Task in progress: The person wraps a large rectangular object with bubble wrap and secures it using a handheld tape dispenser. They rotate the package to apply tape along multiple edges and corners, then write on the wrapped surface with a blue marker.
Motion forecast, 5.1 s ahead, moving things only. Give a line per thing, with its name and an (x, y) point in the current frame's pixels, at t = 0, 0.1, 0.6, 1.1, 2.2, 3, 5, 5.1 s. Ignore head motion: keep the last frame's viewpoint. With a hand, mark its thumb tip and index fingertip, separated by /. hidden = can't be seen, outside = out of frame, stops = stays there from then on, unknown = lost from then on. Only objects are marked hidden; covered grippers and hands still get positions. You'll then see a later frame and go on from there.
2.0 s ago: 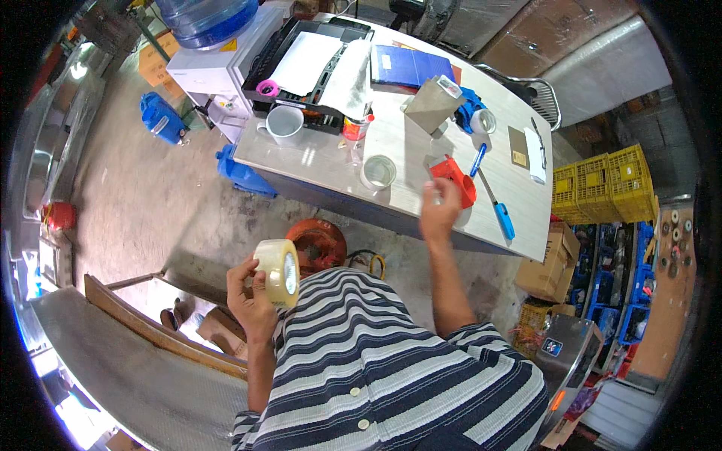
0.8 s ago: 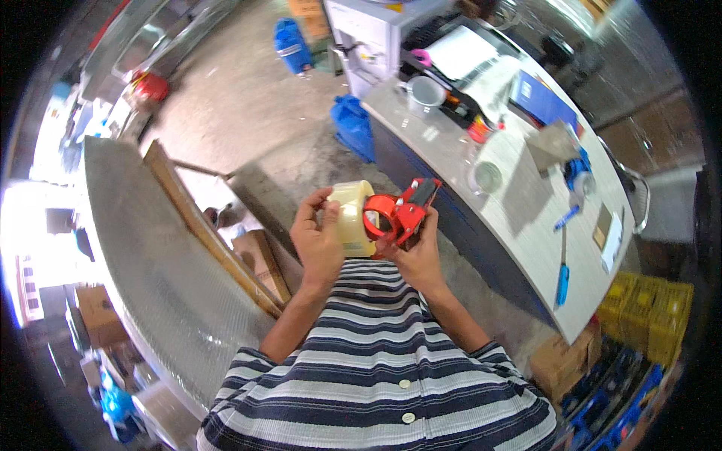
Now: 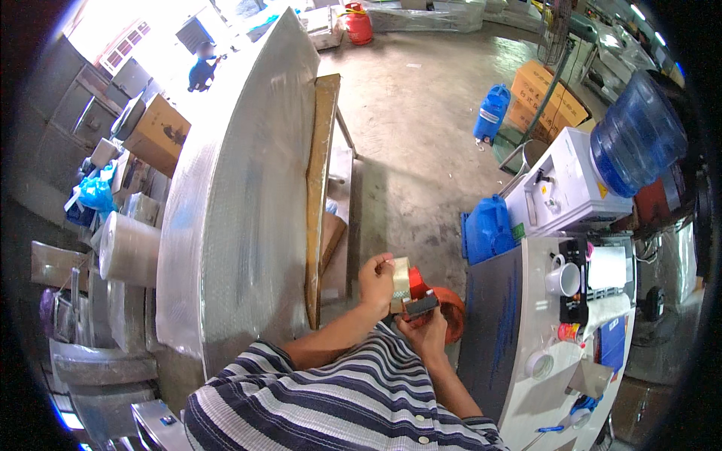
clear packing tape roll: (399, 282) (402, 270) (382, 176) (377, 115) (337, 33) (290, 23) (290, 51) (290, 53)
red handheld tape dispenser: (419, 295) (419, 284) (391, 188) (385, 123) (341, 23) (293, 18) (302, 50) (303, 52)
left hand: (391, 261)/(392, 257) (395, 251)/(395, 248) (374, 166)/(373, 166) (365, 104)/(365, 109) (337, 39)/(338, 42) (279, 15)/(280, 14) (311, 42)/(297, 46) (311, 43)/(298, 47)
right hand: (397, 320)/(418, 301) (398, 306)/(419, 290) (398, 179)/(392, 183) (381, 139)/(386, 119) (347, 18)/(344, 28) (295, 14)/(294, 24) (306, 47)/(302, 53) (306, 49)/(303, 55)

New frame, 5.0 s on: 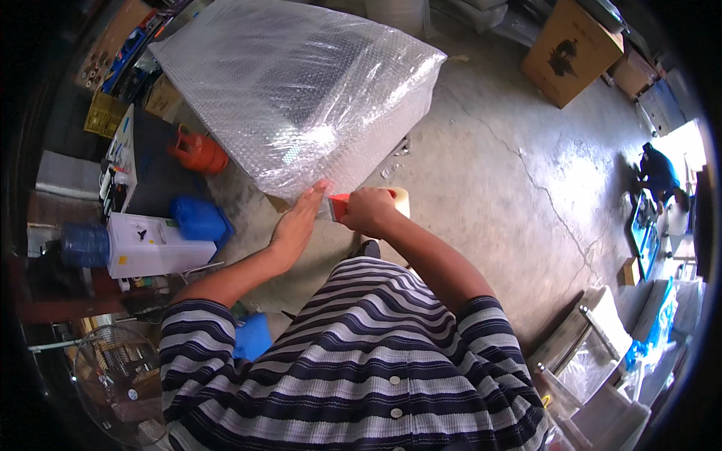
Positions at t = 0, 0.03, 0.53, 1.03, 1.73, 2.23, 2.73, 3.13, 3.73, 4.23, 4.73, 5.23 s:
clear packing tape roll: (397, 203) (396, 201) (391, 214) (385, 229) (362, 193) (382, 162) (434, 102) (457, 93) (480, 73) (490, 134) (502, 273) (494, 231)
red handheld tape dispenser: (343, 206) (342, 205) (406, 254) (382, 252) (335, 211) (354, 180) (406, 111) (429, 102) (453, 73) (484, 108) (503, 249) (489, 205)
left hand: (309, 218)/(323, 190) (309, 217)/(322, 190) (323, 228)/(328, 204) (352, 246)/(358, 235) (285, 202)/(284, 198) (296, 193)/(260, 185) (316, 226)/(305, 223) (358, 219)/(354, 217) (436, 116)/(438, 94) (427, 93)/(428, 78) (428, 81)/(417, 48) (371, 141)/(366, 102)
right hand: (346, 219)/(360, 212) (346, 218)/(358, 210) (397, 257)/(411, 262) (385, 275)/(393, 243) (334, 230)/(356, 208) (352, 199)/(373, 178) (407, 129)/(427, 112) (429, 115)/(447, 96) (453, 85)/(471, 79) (477, 98)/(482, 115) (503, 235)/(498, 247) (486, 196)/(484, 209)

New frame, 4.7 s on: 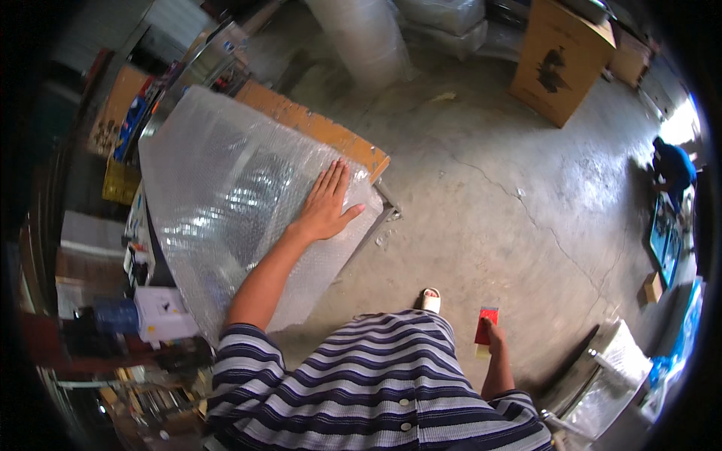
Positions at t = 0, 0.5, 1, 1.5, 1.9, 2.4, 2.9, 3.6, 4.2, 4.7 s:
clear packing tape roll: (483, 351) (470, 315) (425, 332) (373, 347) (331, 356) (293, 346) hidden hidden (369, 298) hidden
red handheld tape dispenser: (486, 326) (465, 290) (452, 310) (399, 321) (347, 359) (305, 347) (296, 335) (335, 321) (359, 292) (384, 396)
left hand: (358, 206)/(344, 166) (311, 277)/(298, 244) (305, 326)/(288, 298) (297, 333)/(289, 321) (306, 325)/(274, 311) (298, 337)/(288, 319) (272, 330)/(267, 318) (304, 326)/(311, 311) (306, 316)/(317, 304) (309, 315)/(320, 304)
right hand: (484, 314)/(482, 323) (460, 282)/(462, 292) (447, 302)/(450, 310) (395, 315)/(397, 318) (347, 355)/(347, 351) (298, 347)/(307, 338) (280, 334)/(298, 334) (322, 319)/(342, 324) (344, 314)/(351, 307) (380, 393)/(389, 398)

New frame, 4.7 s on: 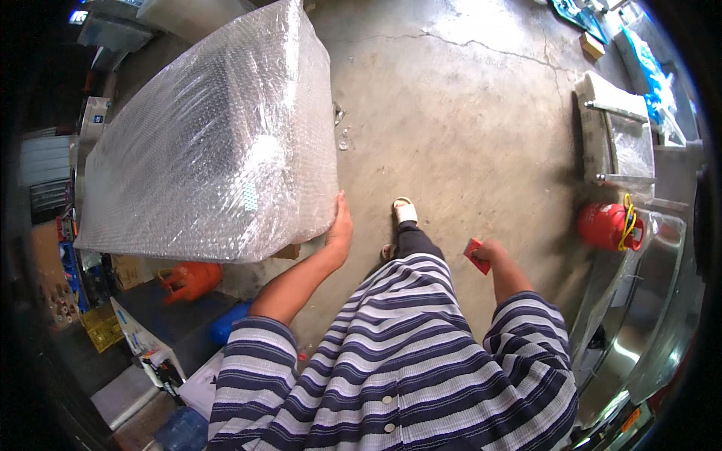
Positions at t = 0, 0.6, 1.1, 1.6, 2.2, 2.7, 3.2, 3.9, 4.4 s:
red handheld tape dispenser: (477, 255) (406, 258) (270, 295) (280, 280) (279, 276) (295, 285) (322, 250) (329, 234) (386, 250)
left hand: (342, 225)/(342, 205) (343, 237)/(344, 224) (320, 287)/(324, 276) (310, 289)/(320, 278) (280, 282)/(286, 277) (238, 253)/(228, 208) (244, 239)/(228, 213) (244, 238)/(224, 206) (299, 250)/(327, 251)
right hand: (471, 254)/(482, 253) (404, 256)/(406, 254) (262, 298)/(275, 283) (272, 276)/(283, 268) (264, 271)/(280, 261) (282, 279)/(297, 276) (317, 244)/(325, 253) (329, 222)/(327, 230) (392, 235)/(382, 240)

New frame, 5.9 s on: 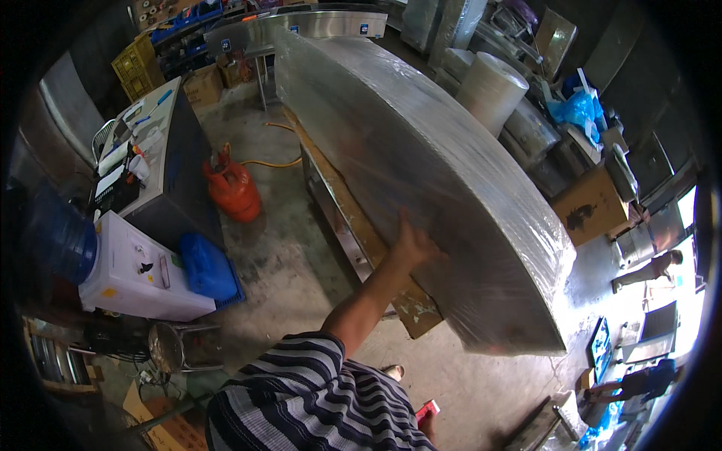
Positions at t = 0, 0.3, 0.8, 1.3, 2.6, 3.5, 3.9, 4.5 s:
red handheld tape dispenser: (426, 413) (409, 387) (370, 328) (337, 264) (290, 202) (258, 103) (251, 109) (228, 140)
left hand: (402, 210)/(432, 234) (327, 134)/(349, 138) (309, 133)/(320, 142) (261, 100)/(271, 109) (257, 34)/(273, 36) (275, 23)/(284, 30) (273, 29)/(282, 29) (320, 37)/(339, 40)
right hand: (432, 410)/(421, 411) (413, 373)/(404, 378) (375, 296)/(372, 306) (333, 230)/(335, 244) (283, 166)/(283, 180) (259, 76)/(261, 87) (253, 82)/(253, 96) (233, 111)/(231, 120)

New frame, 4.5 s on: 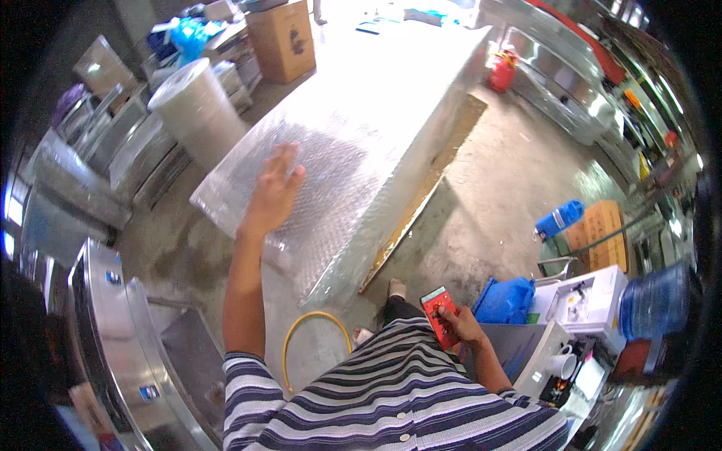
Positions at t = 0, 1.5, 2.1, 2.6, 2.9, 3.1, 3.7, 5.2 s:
red handheld tape dispenser: (442, 317) outside outside hidden hidden hidden hidden hidden
blue marker: outside outside hidden hidden hidden hidden (312, 84) (292, 92)
right hand: (439, 307)/(437, 316) outside outside (581, 402)/(583, 407) (610, 338)/(617, 338) (615, 292)/(622, 289) (372, 96)/(367, 79) (287, 124)/(292, 104)

